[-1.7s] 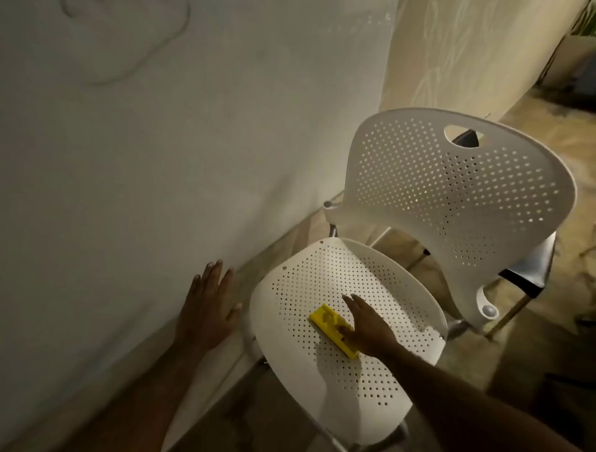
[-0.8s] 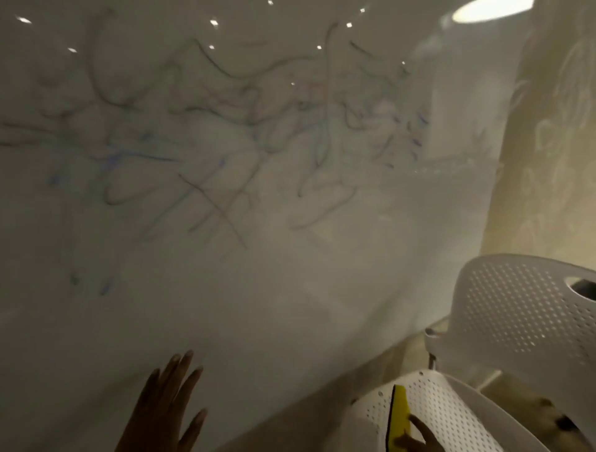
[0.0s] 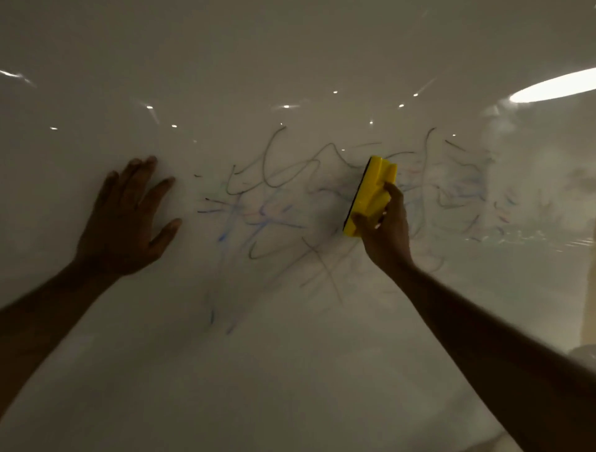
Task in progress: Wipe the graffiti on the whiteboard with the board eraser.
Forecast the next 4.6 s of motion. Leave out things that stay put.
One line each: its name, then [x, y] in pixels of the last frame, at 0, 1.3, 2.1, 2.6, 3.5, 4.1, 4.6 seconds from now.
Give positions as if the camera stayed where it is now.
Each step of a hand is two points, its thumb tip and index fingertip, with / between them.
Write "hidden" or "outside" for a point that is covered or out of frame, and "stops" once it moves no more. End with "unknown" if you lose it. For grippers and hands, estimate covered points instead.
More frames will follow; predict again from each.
yellow board eraser: [370, 196] [276, 203] [281, 137] [249, 212] [258, 119] [283, 128] [222, 295]
left hand: [175, 215]/[164, 175] [161, 196]/[148, 152] [161, 195]/[147, 151] [161, 195]/[148, 151] [157, 193]/[149, 150] [157, 192]/[149, 151] [151, 190]/[149, 151]
right hand: [351, 215]/[384, 182] [278, 223]/[278, 191] [277, 145]/[281, 124] [246, 225]/[228, 216] [257, 134]/[245, 117] [279, 134]/[270, 117] [214, 305]/[210, 307]

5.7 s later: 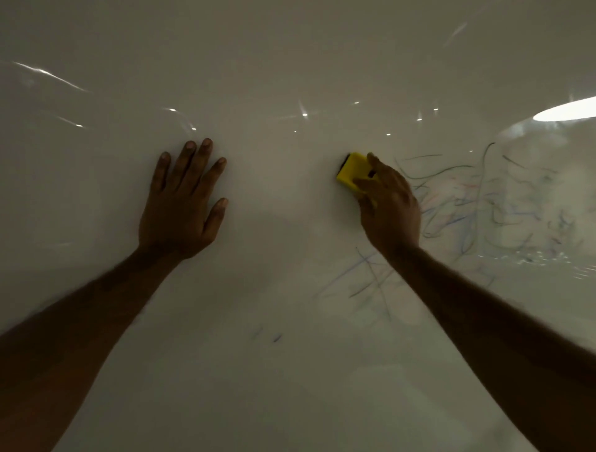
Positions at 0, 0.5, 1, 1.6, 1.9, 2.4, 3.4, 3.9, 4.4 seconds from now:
yellow board eraser: [367, 183] [318, 310] [282, 341] [364, 253] [381, 264] [377, 276] [433, 185] [412, 283] [444, 195]
left hand: [221, 194]/[216, 153] [222, 193]/[216, 151] [222, 194]/[215, 152] [225, 198]/[216, 155] [245, 203]/[236, 159] [310, 196]/[305, 158] stops
right hand: [361, 193]/[357, 182] [306, 323]/[297, 315] [266, 358]/[261, 354] [353, 259]/[353, 244] [369, 274]/[363, 270] [363, 289]/[359, 282] [426, 194]/[419, 183] [400, 294]/[392, 285] [429, 201]/[436, 181]

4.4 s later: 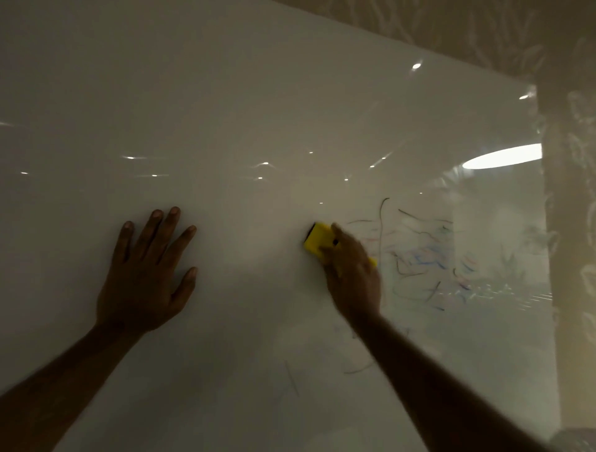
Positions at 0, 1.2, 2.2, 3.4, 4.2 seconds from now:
yellow board eraser: [337, 252] [342, 214] [291, 389] [299, 235] [329, 223]
right hand: [324, 259]/[328, 238] [333, 221]/[332, 210] [276, 398]/[277, 377] [295, 248]/[291, 238] [322, 233]/[321, 222]

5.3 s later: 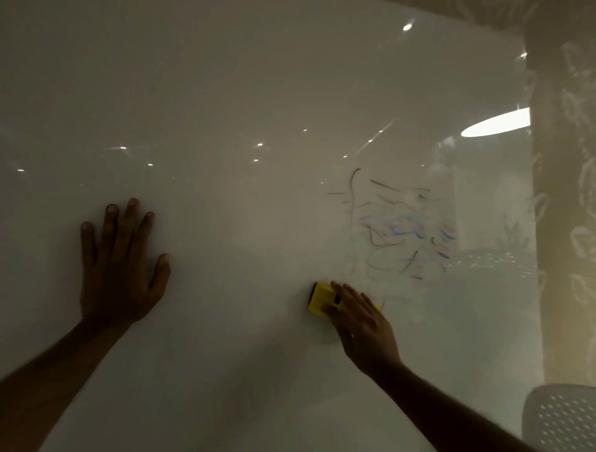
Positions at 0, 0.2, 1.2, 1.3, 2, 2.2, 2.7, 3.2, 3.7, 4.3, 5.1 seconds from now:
yellow board eraser: [343, 304] [350, 278] [374, 161] [375, 159] [362, 156] [334, 260] [384, 237] [357, 350] [382, 280] [404, 162] [416, 200]
left hand: [161, 251]/[141, 210] [207, 246]/[195, 205] [266, 213]/[257, 175] stops
right hand: [333, 319]/[323, 305] [344, 290]/[332, 281] [370, 169]/[367, 151] [368, 167]/[371, 146] [358, 166]/[355, 146] [322, 273]/[315, 257] [378, 246]/[372, 230] [357, 360]/[340, 353] [377, 292]/[376, 273] [405, 172]/[400, 155] [415, 212]/[408, 198]

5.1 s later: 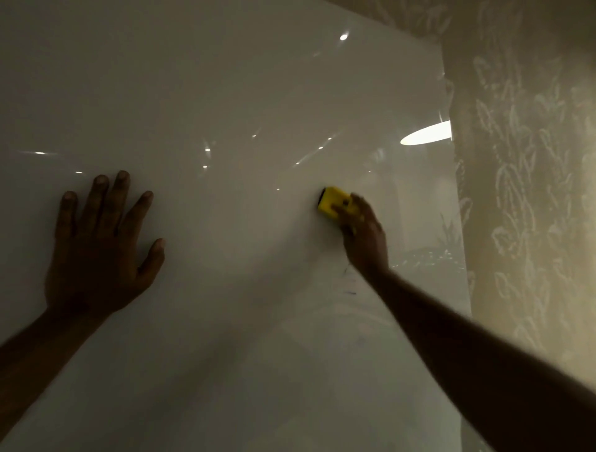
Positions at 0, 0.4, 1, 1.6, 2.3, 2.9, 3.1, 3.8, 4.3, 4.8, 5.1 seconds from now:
yellow board eraser: [344, 209] [345, 286] [371, 171] [359, 217] [336, 299] [326, 272] [328, 318] [388, 260] [386, 227] [362, 350] [370, 319]
left hand: [158, 236]/[140, 186] [156, 235]/[139, 187] [223, 223]/[217, 181] [269, 234]/[260, 193] [270, 235]/[259, 193] [264, 233]/[261, 193] [265, 233]/[259, 193] [267, 233]/[259, 193] stops
right hand: [343, 222]/[336, 206] [339, 298]/[336, 281] [365, 176]/[365, 169] [352, 223]/[351, 217] [328, 310]/[321, 301] [316, 284]/[311, 273] [318, 335]/[315, 330] [379, 269]/[376, 259] [382, 231]/[388, 221] [351, 360]/[346, 350] [362, 332]/[356, 321]

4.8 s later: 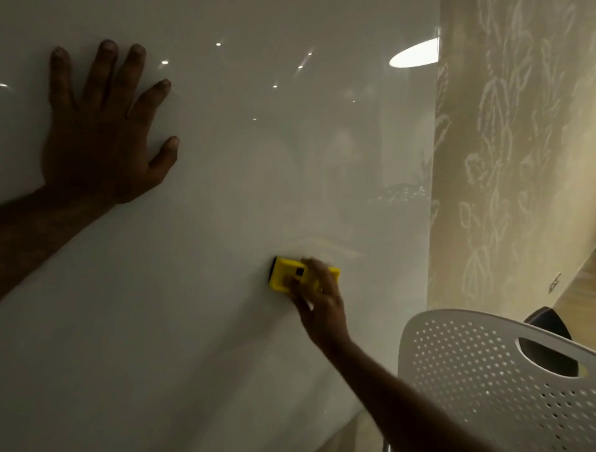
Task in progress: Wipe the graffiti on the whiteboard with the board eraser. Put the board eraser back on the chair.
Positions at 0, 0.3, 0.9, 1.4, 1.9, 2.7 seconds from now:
yellow board eraser: [304, 278] [315, 246] [293, 244] [272, 345] outside outside
left hand: [173, 134]/[155, 72] [172, 131]/[152, 69] [172, 133]/[154, 70] [172, 178]/[160, 122] outside/[190, 410] outside
right hand: [290, 288]/[287, 278] [303, 258]/[300, 248] [287, 262]/[278, 245] [266, 369]/[252, 347] outside outside

